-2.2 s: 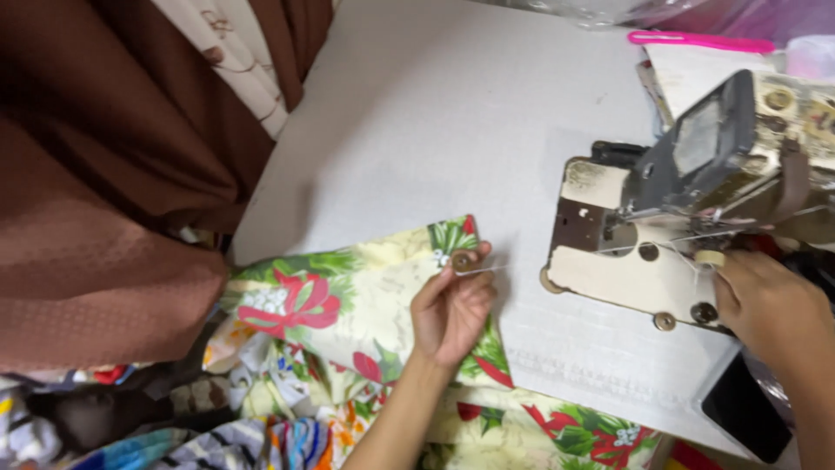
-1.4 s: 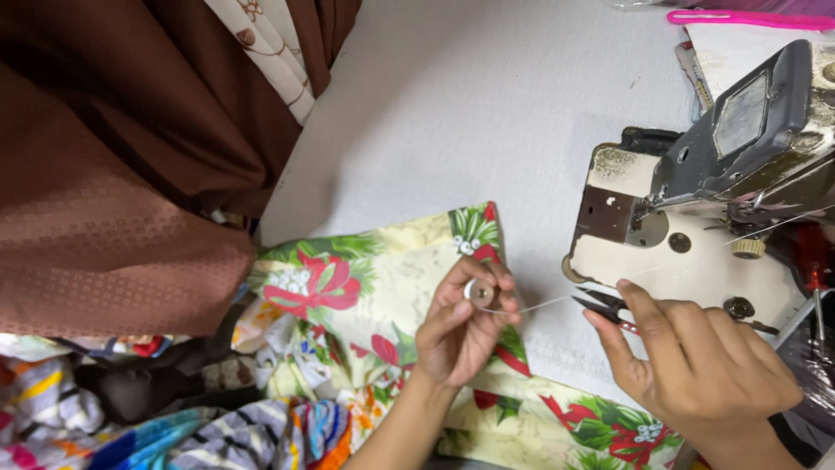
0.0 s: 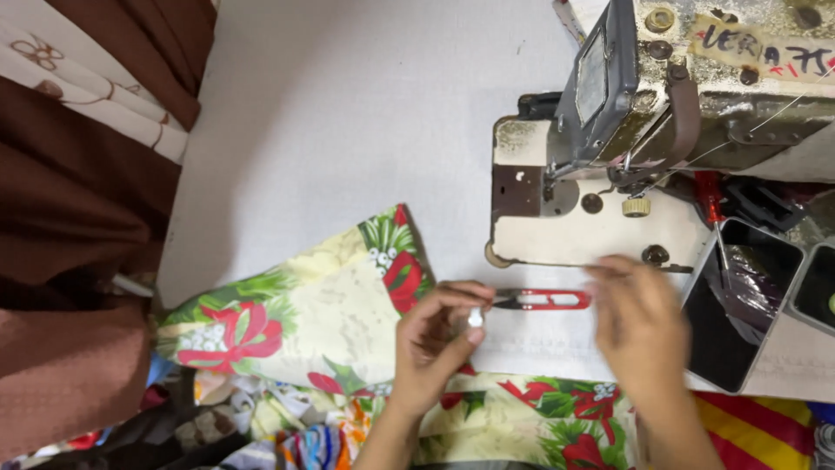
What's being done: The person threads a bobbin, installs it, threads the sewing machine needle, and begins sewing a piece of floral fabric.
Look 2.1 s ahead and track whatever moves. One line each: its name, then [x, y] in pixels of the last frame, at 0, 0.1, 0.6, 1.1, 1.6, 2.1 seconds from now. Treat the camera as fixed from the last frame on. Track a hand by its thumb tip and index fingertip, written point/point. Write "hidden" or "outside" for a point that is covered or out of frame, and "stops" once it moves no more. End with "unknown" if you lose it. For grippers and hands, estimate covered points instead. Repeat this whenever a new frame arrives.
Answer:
bobbin wound with white thread: [476, 316] [493, 318] [522, 319] [550, 333] [549, 352] [524, 308]
dark metal bobbin case: [655, 255] [650, 257] [620, 274] [561, 340] [557, 357] [527, 308]
left hand: [482, 327]/[481, 307] [500, 329]/[498, 308] [528, 332]/[527, 316] [550, 342]/[550, 324] [552, 346]/[559, 338] [525, 309]/[524, 293]
right hand: [606, 297]/[590, 277] [655, 278]/[640, 256] [634, 290]/[627, 269] [561, 347]/[574, 333] [557, 356]/[576, 342] [580, 320]/[587, 295]

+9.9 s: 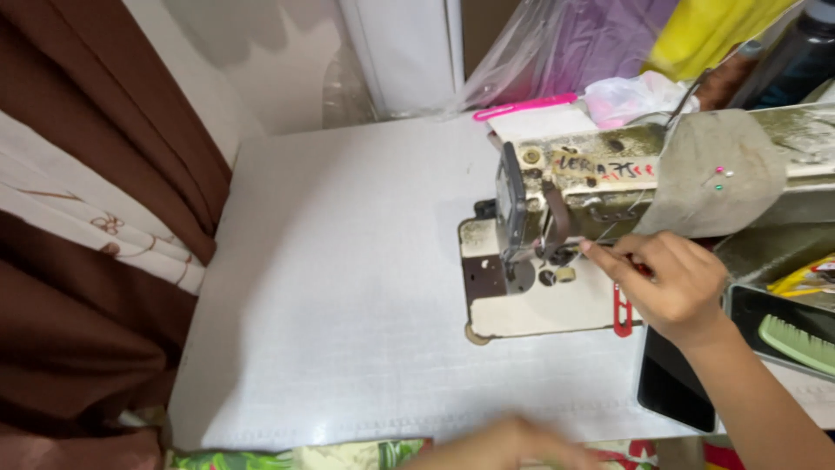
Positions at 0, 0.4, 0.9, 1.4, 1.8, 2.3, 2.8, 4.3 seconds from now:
white sewing thread: [646, 196] [665, 253] [689, 225] [674, 259] [670, 252] [691, 227] [661, 231] [641, 228]
right hand: [594, 245]/[590, 244] [672, 313]/[648, 308] [755, 249]/[745, 245] [662, 359]/[658, 345] [720, 325]/[695, 316] [743, 286]/[739, 278] [575, 349]/[575, 319] [643, 220]/[649, 213]

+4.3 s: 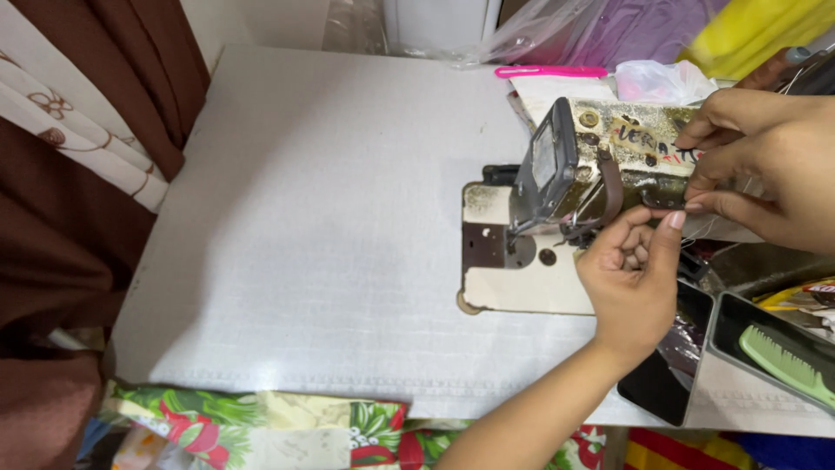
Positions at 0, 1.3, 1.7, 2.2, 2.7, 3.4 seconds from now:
white sewing thread: [686, 213] [666, 206] [653, 241] [661, 234] [606, 232] [584, 235]
left hand: [674, 219]/[667, 221] [649, 222]/[644, 211] [623, 303]/[618, 299] [616, 302]/[627, 294] [575, 256]/[579, 252] [549, 254]/[552, 253]
right hand: [687, 204]/[693, 198] [668, 192]/[668, 194] [659, 287]/[646, 265] [643, 274]/[654, 267] [615, 241]/[610, 231] [608, 228]/[614, 237]

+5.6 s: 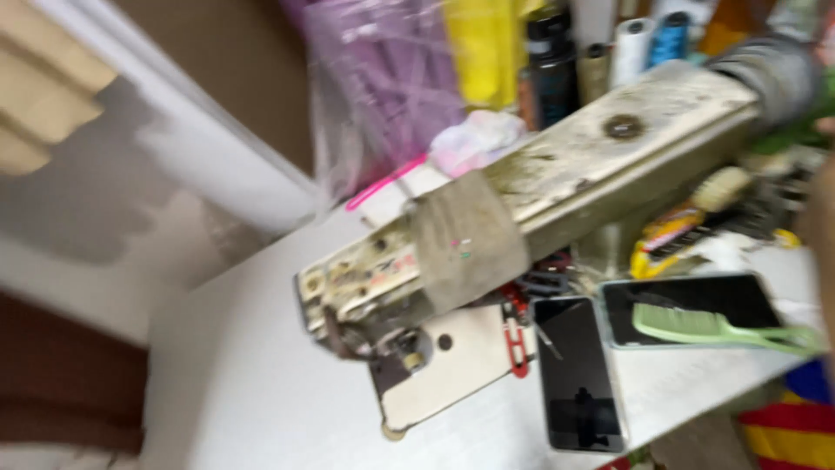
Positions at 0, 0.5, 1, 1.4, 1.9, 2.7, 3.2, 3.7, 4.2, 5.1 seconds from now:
white sewing thread: hidden [429, 263] [446, 259] [456, 260] [444, 264] [376, 356] [375, 356] [371, 353] [382, 370] [446, 362]

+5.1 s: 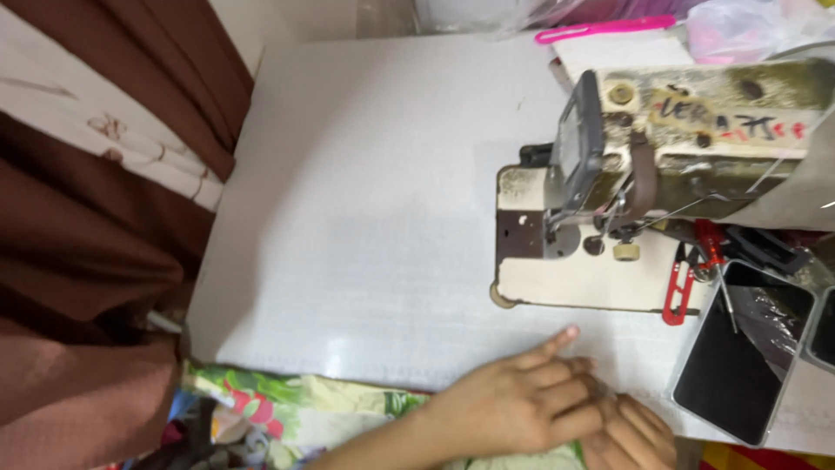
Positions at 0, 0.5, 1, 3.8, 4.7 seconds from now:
red thread snips: [678, 285] [678, 285] [621, 292] [651, 282] [651, 282]
white sewing thread: [590, 268] [545, 252] [517, 244] [561, 204] [544, 197]
left hand: [582, 425]/[608, 413] [536, 330]/[543, 333] [482, 283]/[503, 272] [533, 223]/[535, 215] [507, 231]/[518, 209]
right hand: [589, 422]/[581, 422] [663, 328]/[650, 326] [629, 320]/[615, 278] unknown

